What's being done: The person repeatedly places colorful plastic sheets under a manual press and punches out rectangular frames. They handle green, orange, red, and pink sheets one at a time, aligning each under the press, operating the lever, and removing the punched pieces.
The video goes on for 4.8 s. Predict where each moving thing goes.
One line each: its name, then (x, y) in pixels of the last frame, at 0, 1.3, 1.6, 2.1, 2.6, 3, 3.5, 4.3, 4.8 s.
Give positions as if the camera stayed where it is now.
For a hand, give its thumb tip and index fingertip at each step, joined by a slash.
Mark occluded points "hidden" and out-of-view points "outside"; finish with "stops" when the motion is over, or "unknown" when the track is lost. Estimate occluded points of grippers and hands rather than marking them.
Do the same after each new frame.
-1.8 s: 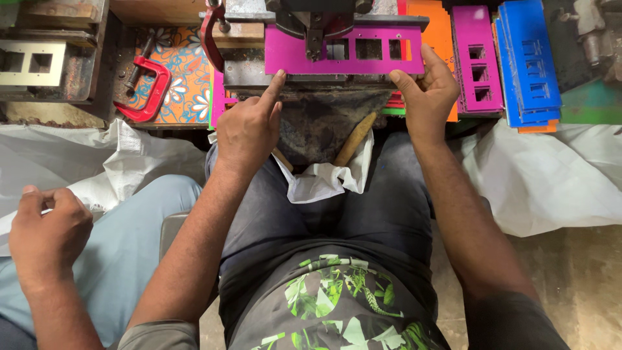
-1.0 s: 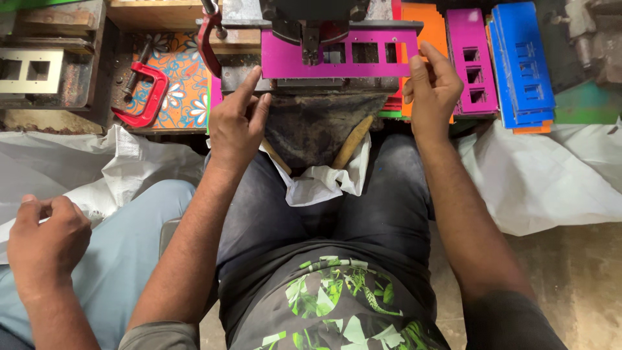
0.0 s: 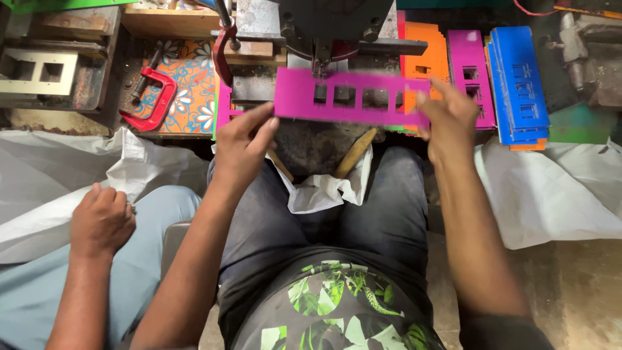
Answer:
pink plastic sheet with rectangular cutouts: (352, 97) (232, 106) (245, 118) (234, 113) stops
pink plastic sheet with rectangular cutouts: (470, 76) (470, 76) (470, 76) (479, 71) (443, 89) (409, 81) (411, 76) stops
left hand: (273, 124)/(272, 104) (228, 101)/(216, 98) (219, 106)/(215, 106) (217, 95)/(204, 98) (251, 110)/(249, 119) (337, 138)/(335, 93) (336, 133)/(332, 94) (333, 135)/(332, 89) (333, 136)/(330, 88)
right hand: (418, 98)/(426, 83) (441, 170)/(438, 161) (477, 118)/(493, 115) (469, 103)/(476, 110) (482, 140)/(489, 123) (454, 110)/(458, 90) (448, 97)/(469, 73) stops

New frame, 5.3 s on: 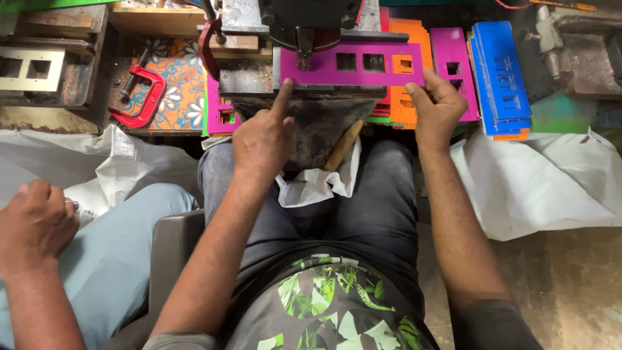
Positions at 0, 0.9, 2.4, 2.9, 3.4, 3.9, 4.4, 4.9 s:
pink plastic sheet with rectangular cutouts: (352, 64) (330, 62) stops
left hand: (290, 124)/(286, 80) (268, 115)/(266, 79) (267, 111)/(267, 78) (268, 112)/(267, 78) (267, 111)/(266, 79) (266, 111)/(267, 78) (267, 109)/(265, 75) (261, 68)/(257, 83)
right hand: (408, 86)/(422, 69) (389, 87)/(403, 71) (389, 86)/(403, 72) (389, 86)/(403, 71) (390, 86)/(403, 71) (389, 86)/(402, 70) (392, 82)/(403, 65) (413, 48)/(418, 39)

